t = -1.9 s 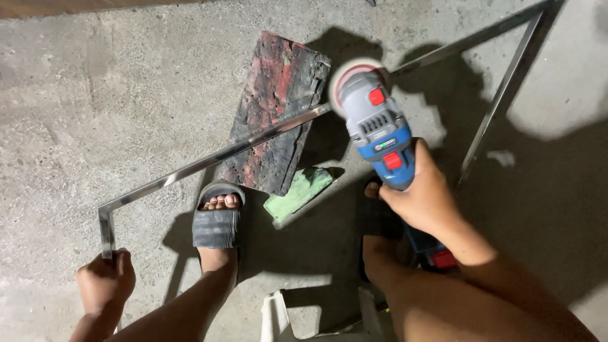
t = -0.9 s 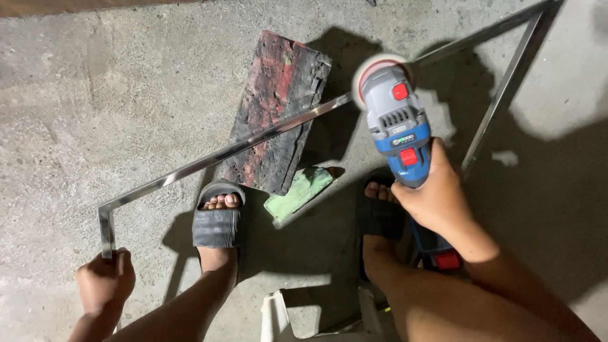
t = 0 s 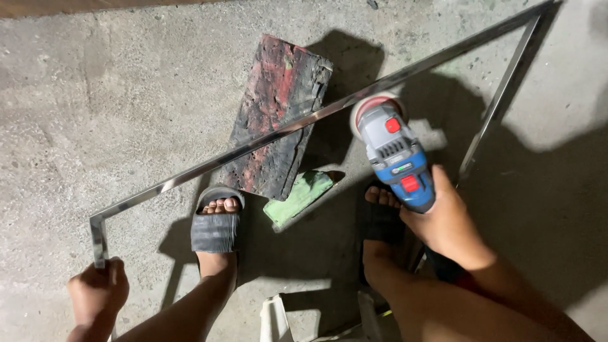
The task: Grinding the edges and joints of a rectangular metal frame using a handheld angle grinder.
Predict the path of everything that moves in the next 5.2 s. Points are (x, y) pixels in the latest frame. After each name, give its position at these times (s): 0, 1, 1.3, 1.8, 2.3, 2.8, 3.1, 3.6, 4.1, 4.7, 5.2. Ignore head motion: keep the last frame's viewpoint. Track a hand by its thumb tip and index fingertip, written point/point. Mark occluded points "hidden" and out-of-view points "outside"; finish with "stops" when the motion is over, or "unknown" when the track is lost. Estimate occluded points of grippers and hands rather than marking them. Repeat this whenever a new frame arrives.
blue and gray angle grinder: (411, 188) (439, 146) (427, 152) (429, 152) (458, 140) (457, 140) (446, 148) (431, 157) (408, 160) (413, 160) (427, 156)
right hand: (398, 207)/(413, 182) (430, 137)/(441, 140) (417, 144)/(429, 142) (418, 148)/(430, 138) (447, 129)/(458, 128) (445, 128)/(456, 125) (436, 137)/(446, 140) (420, 149)/(433, 141) (396, 156)/(413, 145) (396, 158)/(413, 156) (409, 145)/(420, 149)

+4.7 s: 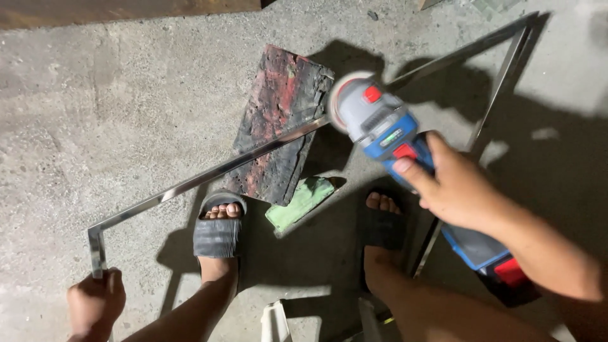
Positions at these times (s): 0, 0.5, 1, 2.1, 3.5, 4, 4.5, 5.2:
blue and gray angle grinder: (414, 166) (429, 163) (368, 176) (425, 157) (403, 169) (386, 181) (388, 182) (399, 190)
rectangular metal frame: (306, 128) (310, 130) (331, 121) (302, 124) stops
right hand: (397, 164)/(415, 162) (411, 152)/(421, 156) (343, 182)/(370, 174) (396, 174)/(433, 141) (393, 189)/(411, 155) (379, 202)/(394, 166) (380, 203)/(398, 166) (393, 212)/(406, 186)

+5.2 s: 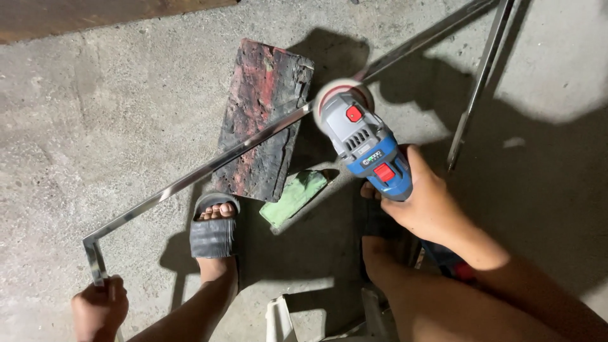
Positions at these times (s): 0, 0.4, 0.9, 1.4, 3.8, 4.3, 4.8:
blue and gray angle grinder: (388, 178) (420, 143) (375, 161) (352, 168) (350, 175) (353, 171) (433, 125)
rectangular metal frame: (292, 118) (297, 116) (293, 117) (280, 128) (272, 127) (272, 128) (290, 115)
right hand: (383, 201)/(394, 174) (403, 167)/(417, 136) (368, 188)/(379, 151) (353, 193)/(363, 159) (357, 195)/(363, 160) (358, 193)/(364, 155) (415, 147)/(435, 115)

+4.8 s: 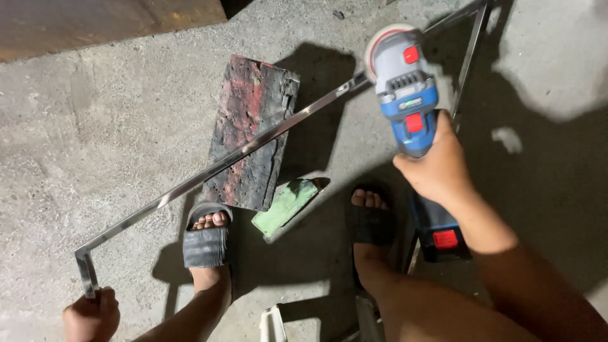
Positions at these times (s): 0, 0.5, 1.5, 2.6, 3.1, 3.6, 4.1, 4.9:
blue and gray angle grinder: (417, 136) (411, 143) (410, 151) (400, 167) (385, 165) (381, 167) (372, 173) (357, 169)
right hand: (400, 157)/(419, 126) (394, 163)/(413, 133) (396, 170)/(412, 142) (391, 189)/(406, 159) (381, 184)/(397, 151) (379, 186)/(394, 156) (368, 194)/(384, 162) (358, 192)/(366, 157)

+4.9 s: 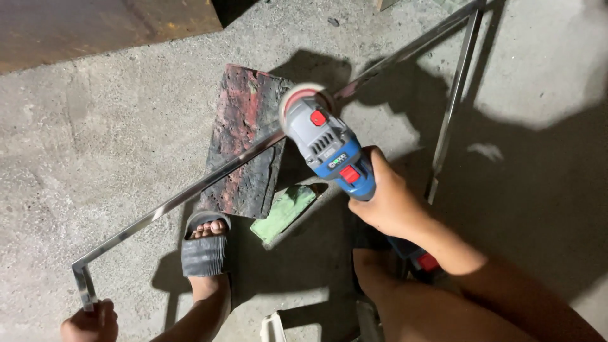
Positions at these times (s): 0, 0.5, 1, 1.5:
blue and gray angle grinder: (352, 178) (433, 131) (396, 148) (414, 136)
left hand: (94, 305)/(98, 320) (86, 307)/(94, 323) (104, 304)/(113, 321) (105, 304)/(115, 322)
right hand: (354, 200)/(360, 165) (413, 151)/(433, 121) (393, 170)/(406, 137) (409, 159)/(422, 128)

